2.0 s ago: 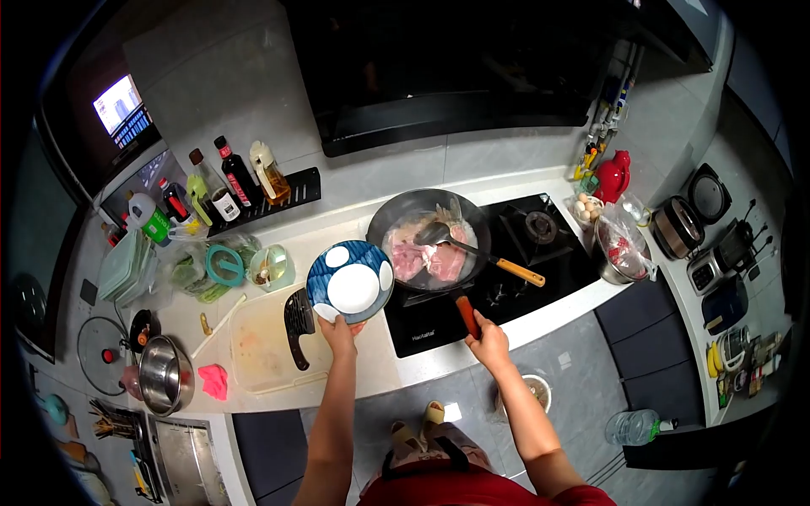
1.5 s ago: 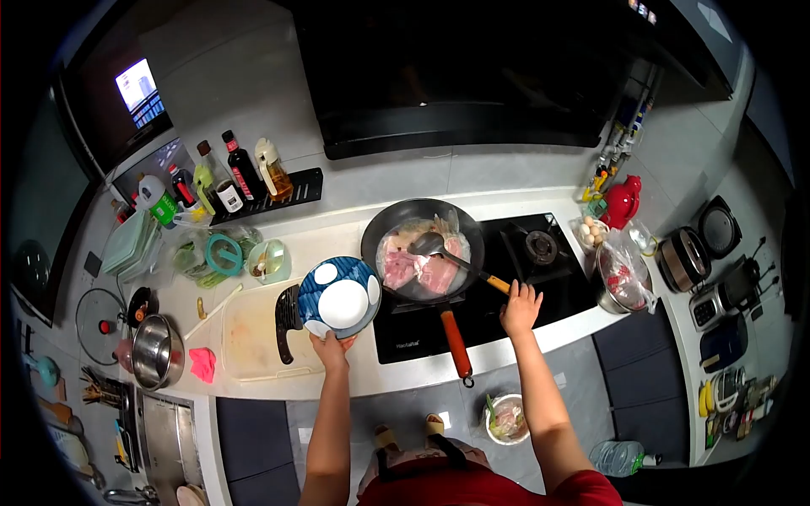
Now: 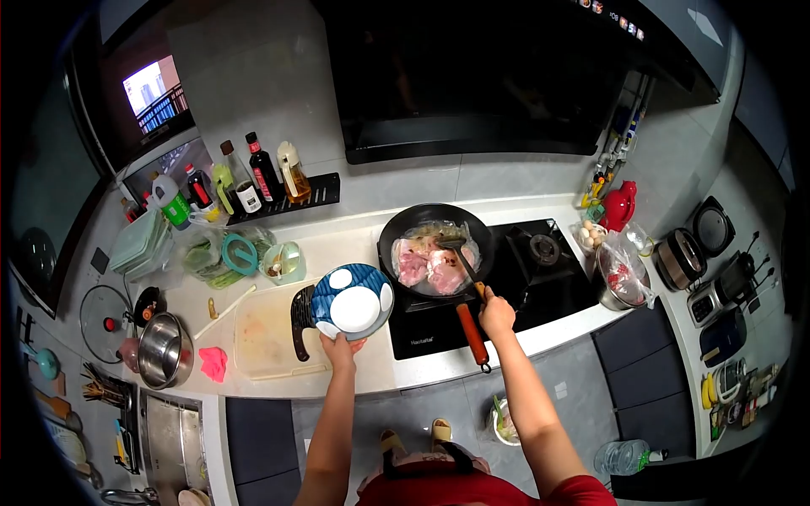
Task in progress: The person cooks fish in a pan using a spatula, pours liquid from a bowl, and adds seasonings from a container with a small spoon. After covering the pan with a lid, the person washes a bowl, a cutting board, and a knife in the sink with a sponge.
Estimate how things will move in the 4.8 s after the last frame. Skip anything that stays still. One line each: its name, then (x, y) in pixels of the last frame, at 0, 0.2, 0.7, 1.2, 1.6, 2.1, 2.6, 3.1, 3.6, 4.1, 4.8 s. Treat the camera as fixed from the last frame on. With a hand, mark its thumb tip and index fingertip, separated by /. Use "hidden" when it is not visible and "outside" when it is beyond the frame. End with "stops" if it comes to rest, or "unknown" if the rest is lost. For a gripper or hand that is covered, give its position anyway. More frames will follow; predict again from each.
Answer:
blue and white patterned bowl: (352, 302) (352, 303) (352, 302) (326, 311) (296, 330) (259, 356) (181, 454) (172, 489) stops
metal spatula with wooden handle: (468, 268) (476, 270) (474, 272) (433, 276) (366, 297) stops
left hand: (341, 332)/(326, 322) (340, 332)/(325, 322) (341, 334)/(327, 323) (317, 339)/(304, 328) (287, 359)/(277, 350) (261, 387)/(251, 380) (181, 488)/(185, 485) (152, 503)/(143, 496) outside outside outside
right hand: (486, 305)/(488, 286) (489, 296)/(493, 289) (484, 307)/(489, 295) (442, 331)/(451, 313) (374, 338)/(375, 317) (285, 352)/(283, 349) (196, 452)/(192, 445) (183, 489)/(181, 481) stops

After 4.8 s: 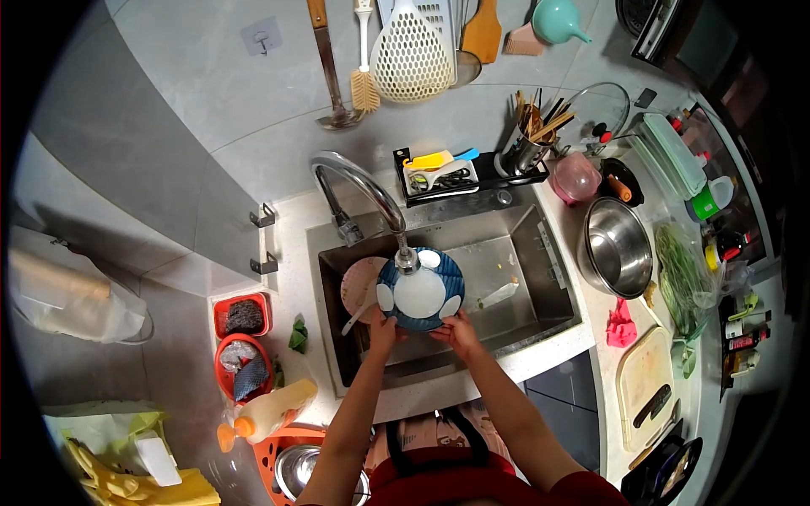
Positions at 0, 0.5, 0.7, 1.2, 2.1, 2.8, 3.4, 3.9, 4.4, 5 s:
blue and white patterned bowl: (420, 290) (419, 286) (423, 283) (426, 280) (500, 313) (657, 428) (695, 464) stops
left hand: (395, 319)/(386, 301) (387, 310)/(381, 299) (364, 295)/(360, 288) (372, 246)/(366, 237) (452, 315)/(455, 316) (636, 437)/(640, 417) (688, 461)/(692, 450) (698, 462)/(699, 454) (700, 460)/(705, 448) (705, 461)/(713, 446)
right hand: (443, 318)/(446, 305) (445, 316)/(448, 301) (446, 314)/(451, 300) (450, 313)/(454, 298) (508, 353)/(514, 339) (644, 459)/(648, 450) (679, 484)/(680, 479) (682, 483)/(681, 478) (682, 479)/(683, 474) (684, 475)/(685, 472)

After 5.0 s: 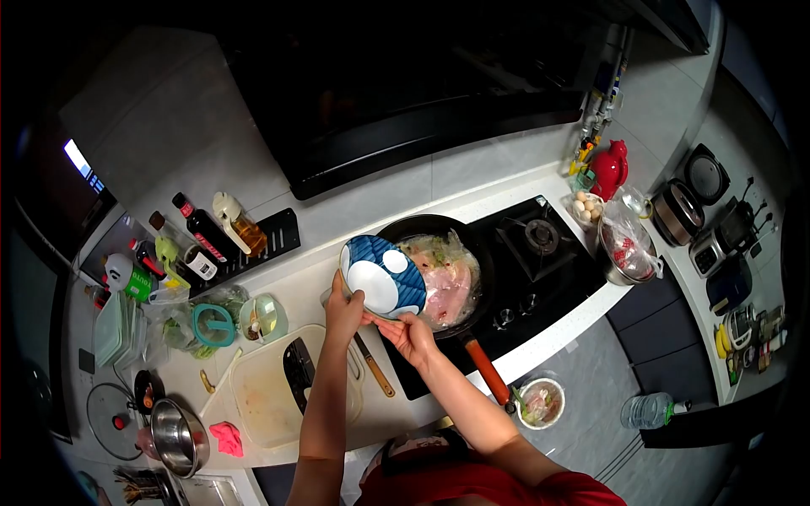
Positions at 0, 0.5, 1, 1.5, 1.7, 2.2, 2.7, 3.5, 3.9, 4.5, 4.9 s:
blue and white patterned bowl: (382, 277) (375, 280) (338, 318) (350, 327) (363, 305) (394, 275) (339, 304) (301, 300) (301, 283) stops
seasoning box with teal lid: (263, 319) (263, 319) (263, 319) (263, 319) (263, 319) (263, 319) (263, 319) (263, 319) (263, 319) (249, 336) (276, 355)
small seasoning spoon: hidden hidden hidden hidden hidden hidden hidden hidden (264, 329) (273, 349) (316, 365)
left hand: (358, 294)/(341, 268) (350, 304)/(340, 289) (333, 361)/(312, 345) (341, 365)/(316, 351) (348, 342)/(319, 327) (379, 306)/(361, 279) (335, 344)/(307, 335) (258, 356)/(259, 353) (257, 337)/(251, 337) (246, 356)/(247, 352) (270, 378)/(272, 373)
right hand: (399, 314)/(391, 316) (396, 316)/(394, 304) (372, 342)/(372, 326) (384, 351)/(379, 348) (405, 348)/(400, 343) (424, 340)/(418, 336) (376, 366)/(367, 371) (312, 327)/(310, 324) (309, 306)/(305, 305) (254, 361)/(261, 353) (297, 370)/(298, 369)

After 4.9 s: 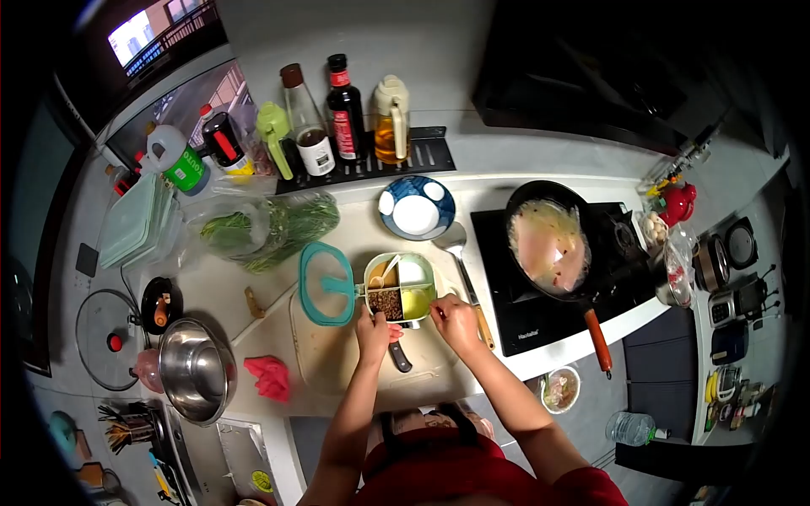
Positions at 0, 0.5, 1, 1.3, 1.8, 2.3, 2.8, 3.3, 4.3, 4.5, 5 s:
seasoning box with teal lid: (400, 286) (461, 284) (482, 271) (484, 273) (490, 288) (484, 291) (480, 288) (484, 293) stops
small seasoning spoon: (424, 305) (469, 302) (526, 270) (511, 276) (486, 286) (484, 282) (532, 258) (473, 277) stops
left hand: (380, 313)/(378, 307) (438, 309)/(433, 298) (455, 295)/(456, 289) (458, 296)/(454, 290) (464, 310)/(457, 299) (458, 314)/(449, 299) (454, 311)/(450, 302) (457, 315)/(454, 304) (456, 318)/(447, 297) stops
right hand: (434, 308)/(436, 307) (492, 303)/(492, 308) (562, 276)/(562, 279) (570, 268)/(571, 268) (517, 287)/(517, 288) (514, 283)/(514, 290) (562, 269)/(560, 273) (500, 289)/(500, 288) stops

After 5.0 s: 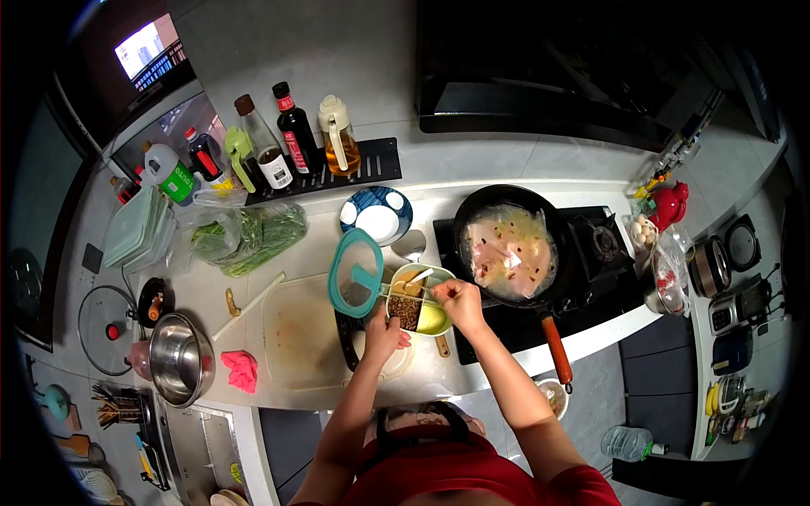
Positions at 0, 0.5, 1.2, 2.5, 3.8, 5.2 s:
seasoning box with teal lid: (421, 299) (424, 298) (428, 302) (414, 302) (416, 304) (382, 307)
small seasoning spoon: (427, 288) (424, 291) (437, 286) (519, 271) (434, 325) hidden
left hand: (396, 320)/(390, 300) (398, 320)/(389, 297) (402, 320)/(402, 307) (389, 322)/(387, 310) (390, 328)/(379, 304) (361, 332)/(359, 320)
right hand: (436, 292)/(438, 291) (435, 296)/(436, 294) (444, 291)/(445, 295) (522, 288)/(524, 288) (445, 327)/(446, 329) (408, 310)/(432, 284)

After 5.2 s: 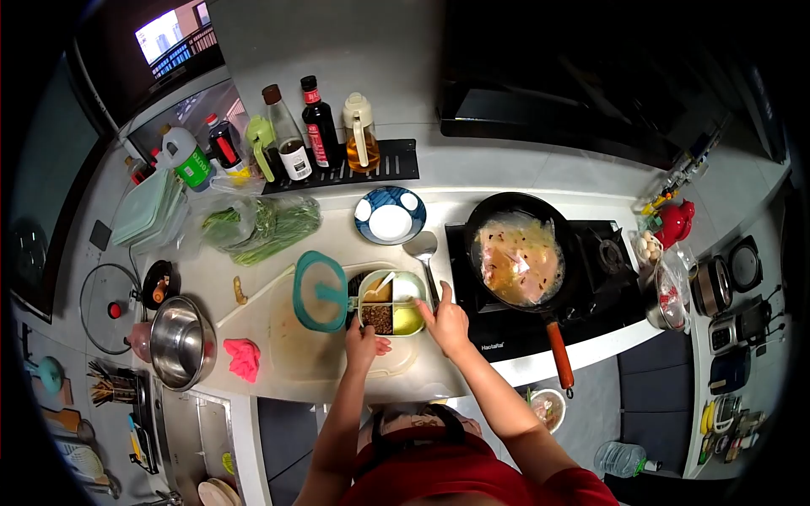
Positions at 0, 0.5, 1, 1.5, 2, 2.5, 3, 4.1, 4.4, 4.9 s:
seasoning box with teal lid: (392, 302) (357, 294) (320, 279) (318, 232) (321, 235) (297, 233) (206, 284) (187, 271) stops
glass pan lid with red knob: (111, 309) (111, 309) (111, 309) (111, 309) (111, 309) (111, 309) (111, 309) (111, 309) (110, 311) (95, 303)
left hand: (370, 326)/(368, 314) (334, 314)/(333, 315) (284, 295)/(287, 289) (300, 246)/(298, 242) (312, 244)/(303, 235) (302, 260)/(302, 261) (220, 306)/(223, 308) (134, 338)/(129, 332) (122, 341)/(117, 333) (101, 335)/(92, 330)
right hand: (418, 306)/(443, 282) (387, 311)/(391, 293) (352, 293)/(361, 278) (344, 267)/(355, 258) (339, 266)/(351, 255) (318, 271)/(328, 245) (267, 311)/(264, 296) (123, 314)/(125, 316) (111, 307)/(116, 311) (101, 313)/(103, 320)

